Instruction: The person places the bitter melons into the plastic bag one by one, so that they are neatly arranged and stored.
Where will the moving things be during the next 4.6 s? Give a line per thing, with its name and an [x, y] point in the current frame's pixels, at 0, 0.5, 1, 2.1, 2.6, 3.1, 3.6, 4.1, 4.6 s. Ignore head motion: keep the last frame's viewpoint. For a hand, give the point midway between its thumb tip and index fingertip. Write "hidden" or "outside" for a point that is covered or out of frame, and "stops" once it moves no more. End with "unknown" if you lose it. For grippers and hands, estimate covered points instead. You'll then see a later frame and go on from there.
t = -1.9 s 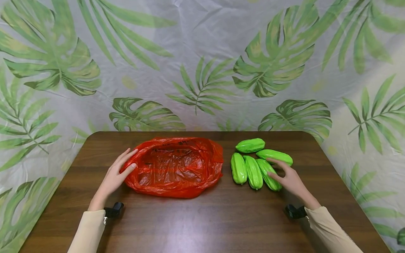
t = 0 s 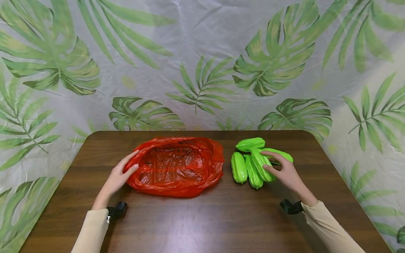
green bitter melon: [263, 166] [252, 164] [238, 163] [205, 163] [194, 164] [182, 162] [171, 164] [160, 164] [152, 165]
right hand: [264, 158] [254, 157] [240, 156] [207, 156] [196, 157] [183, 156] [173, 157] [163, 157] [156, 157]

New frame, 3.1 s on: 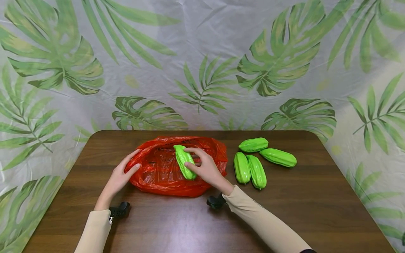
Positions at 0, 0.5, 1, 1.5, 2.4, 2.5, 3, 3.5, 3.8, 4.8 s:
green bitter melon: [185, 162] [174, 164] [163, 164] [156, 165] [151, 169] stops
right hand: [187, 156] [176, 157] [166, 157] [159, 157] [159, 162] [160, 161] [168, 158] [181, 156] [190, 155] [224, 149]

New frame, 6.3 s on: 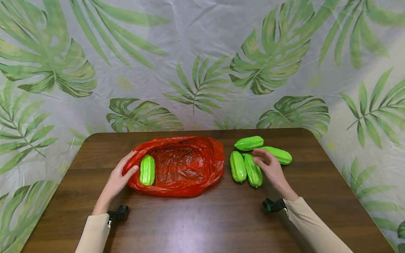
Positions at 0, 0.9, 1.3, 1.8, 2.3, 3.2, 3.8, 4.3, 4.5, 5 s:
green bitter melon: [252, 171] [252, 170] [252, 168] [251, 163] [243, 159] [226, 156] [213, 155] [202, 158] [197, 160] [186, 160]
right hand: [255, 153] [253, 161] [254, 159] [254, 153] [246, 150] [229, 147] [216, 147] [204, 149] [200, 151] [189, 152]

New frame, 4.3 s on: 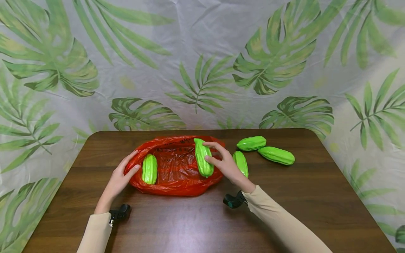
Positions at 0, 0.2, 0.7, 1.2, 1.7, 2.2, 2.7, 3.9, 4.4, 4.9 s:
green bitter melon: [204, 158] [199, 160] [189, 161] [178, 163] [169, 166] [163, 167] stops
right hand: [207, 149] [202, 151] [191, 152] [181, 155] [172, 158] [166, 159] [164, 161] [173, 157] [183, 155] [197, 150]

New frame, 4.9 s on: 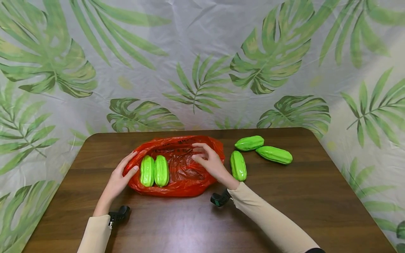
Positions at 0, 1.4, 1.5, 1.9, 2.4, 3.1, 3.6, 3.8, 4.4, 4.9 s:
green bitter melon: [239, 166] [239, 166] [239, 166] [239, 166] [239, 166] [238, 167] [239, 166] [240, 165] [237, 159] [234, 155]
right hand: [195, 150] [224, 146] [226, 146] [234, 147] [243, 150] [239, 158] [240, 159] [241, 158] [240, 151] [237, 147]

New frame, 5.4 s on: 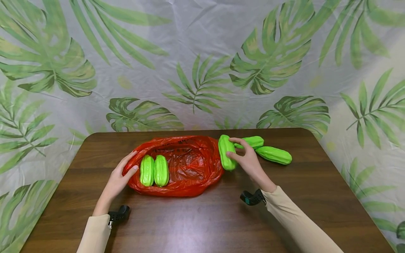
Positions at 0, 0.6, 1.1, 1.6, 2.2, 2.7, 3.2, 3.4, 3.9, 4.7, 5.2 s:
green bitter melon: [227, 153] [212, 153] [201, 155] [192, 158] [182, 163] [177, 166] stops
right hand: [230, 145] [215, 146] [203, 148] [194, 152] [184, 156] [179, 159] [177, 161] [177, 161] [180, 159] [200, 151] [213, 147]

